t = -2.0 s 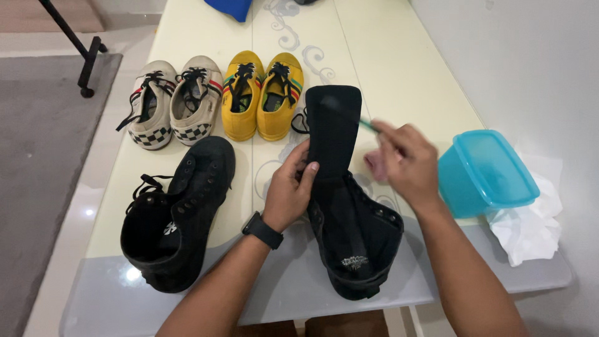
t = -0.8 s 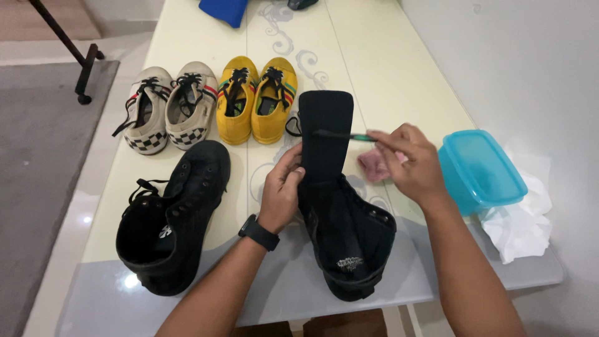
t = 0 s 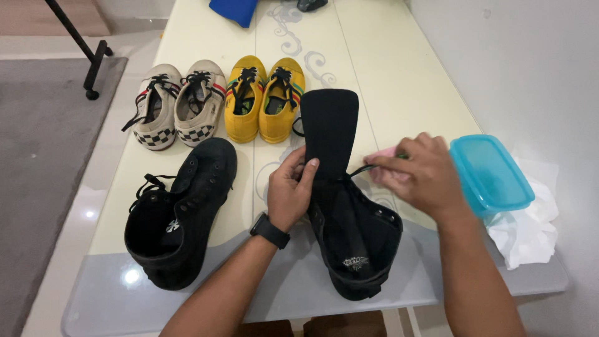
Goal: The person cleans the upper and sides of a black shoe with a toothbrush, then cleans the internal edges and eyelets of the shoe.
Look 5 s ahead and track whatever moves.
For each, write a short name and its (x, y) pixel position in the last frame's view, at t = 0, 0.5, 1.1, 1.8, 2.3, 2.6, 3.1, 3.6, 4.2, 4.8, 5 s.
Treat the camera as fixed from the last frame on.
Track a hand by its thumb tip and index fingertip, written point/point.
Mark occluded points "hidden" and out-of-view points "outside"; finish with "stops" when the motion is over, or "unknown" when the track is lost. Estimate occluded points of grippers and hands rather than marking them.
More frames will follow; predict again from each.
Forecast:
black and green toothbrush: (373, 166) (367, 165) (362, 167) (357, 155) (352, 167) (360, 152) (361, 150) (377, 130) (355, 134) (384, 127) (384, 131)
left hand: (314, 165)/(315, 149) (315, 165)/(316, 151) (318, 167)/(319, 151) (299, 166)/(314, 149) (299, 164)/(313, 148) (310, 170)/(319, 148) (316, 172)/(318, 147) stops
right hand: (378, 175)/(371, 168) (363, 179)/(354, 173) (360, 181)/(351, 175) (378, 162)/(369, 152) (364, 173)/(360, 163) (375, 161)/(371, 149) (375, 158)/(370, 151) (389, 144)/(387, 135) (368, 152)/(365, 138) (396, 144)/(393, 134) (398, 145)/(393, 136)

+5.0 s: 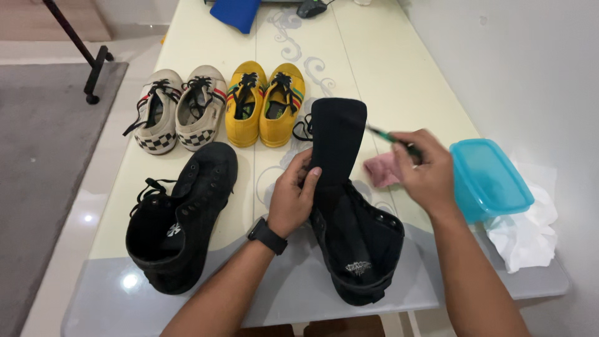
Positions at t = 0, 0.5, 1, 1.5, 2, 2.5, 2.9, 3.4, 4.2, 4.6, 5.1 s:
black and green toothbrush: (384, 135) (397, 130) (391, 138) (388, 139) (369, 151) (370, 149) (365, 153) (365, 158) (354, 170) (359, 171) (352, 167)
unlaced black high-top shoe: (346, 213) (346, 213) (345, 213) (347, 212) (335, 209) stops
left hand: (317, 173)/(320, 152) (316, 173)/(318, 152) (313, 173)/(317, 152) (316, 175)/(316, 153) (304, 169)/(306, 152) (302, 169)/(304, 151) (301, 171)/(302, 152) (300, 169)/(308, 156) stops
right hand: (397, 149)/(392, 140) (408, 146)/(405, 134) (403, 153)/(399, 144) (399, 153)/(396, 144) (383, 163)/(376, 154) (384, 159)/(378, 151) (382, 163)/(374, 154) (381, 165)/(373, 157) (371, 182)/(360, 170) (378, 177)/(362, 176) (370, 173)/(357, 167)

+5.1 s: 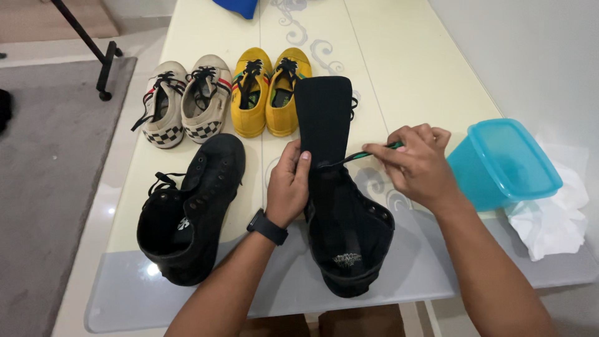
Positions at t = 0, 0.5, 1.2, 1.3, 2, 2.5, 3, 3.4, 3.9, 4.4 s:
black and green toothbrush: (361, 154) (361, 153) (377, 129) (368, 137) (416, 103) (564, 138) (516, 158) (531, 170) (539, 162) (498, 146)
left hand: (305, 155)/(314, 142) (301, 155)/(311, 142) (305, 159)/(310, 137) (306, 159)/(309, 138) (311, 165)/(308, 140) (316, 169)/(317, 146) (315, 171)/(318, 148) (316, 171)/(318, 149) (316, 172)/(318, 149) (317, 179)/(318, 152)
right hand: (380, 160)/(367, 155) (382, 161)/(367, 155) (392, 141)/(386, 131) (381, 148)/(374, 137) (429, 126)/(428, 105) (590, 157)/(578, 150) (546, 163)/(526, 165) (561, 179)/(533, 179) (572, 168)/(552, 170) (516, 158)/(504, 153)

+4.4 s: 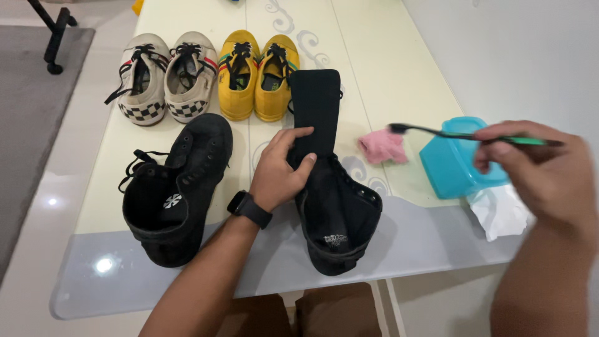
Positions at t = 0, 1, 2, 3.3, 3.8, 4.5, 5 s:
black and green toothbrush: (475, 137) (355, 148) (351, 161) (357, 163) (358, 172) (342, 165) (347, 163)
unlaced black high-top shoe: (330, 185) (336, 186) (309, 181) stops
left hand: (311, 161)/(313, 136) (324, 178)/(298, 177) (321, 169)/(282, 131) stops
right hand: (490, 147)/(480, 142) (376, 145)/(366, 152) (364, 171)/(359, 168) (378, 172)/(364, 166) (379, 181)/(365, 173) (360, 187)/(352, 180) (370, 167)/(355, 165)

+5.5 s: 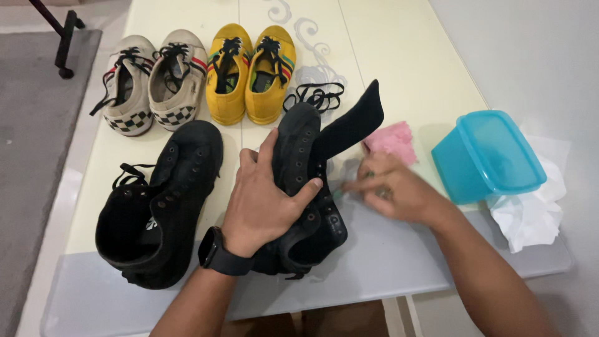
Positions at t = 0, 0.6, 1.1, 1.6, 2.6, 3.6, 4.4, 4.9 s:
black and green toothbrush: (340, 191) (339, 211) (345, 233) (356, 224) (357, 169) stops
right hand: (359, 199)/(345, 197) (358, 215)/(342, 215) (367, 233)/(350, 239) (377, 222)/(353, 227) (380, 175)/(360, 171) (383, 176)/(363, 167) stops

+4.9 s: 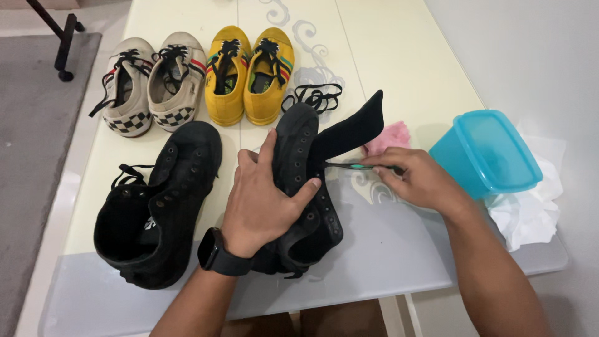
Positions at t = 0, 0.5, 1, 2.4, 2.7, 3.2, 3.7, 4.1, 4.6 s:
black and green toothbrush: (357, 167) (356, 164) (356, 174) (357, 183) (354, 182) (356, 190) (357, 200) (357, 200) (361, 203)
right hand: (378, 175)/(362, 168) (379, 173)/(360, 165) (379, 182)/(359, 177) (377, 189)/(358, 184) (374, 189)/(356, 186) (372, 196)/(355, 191) (375, 200)/(355, 199) (376, 199)/(356, 199) (376, 202)/(357, 205)

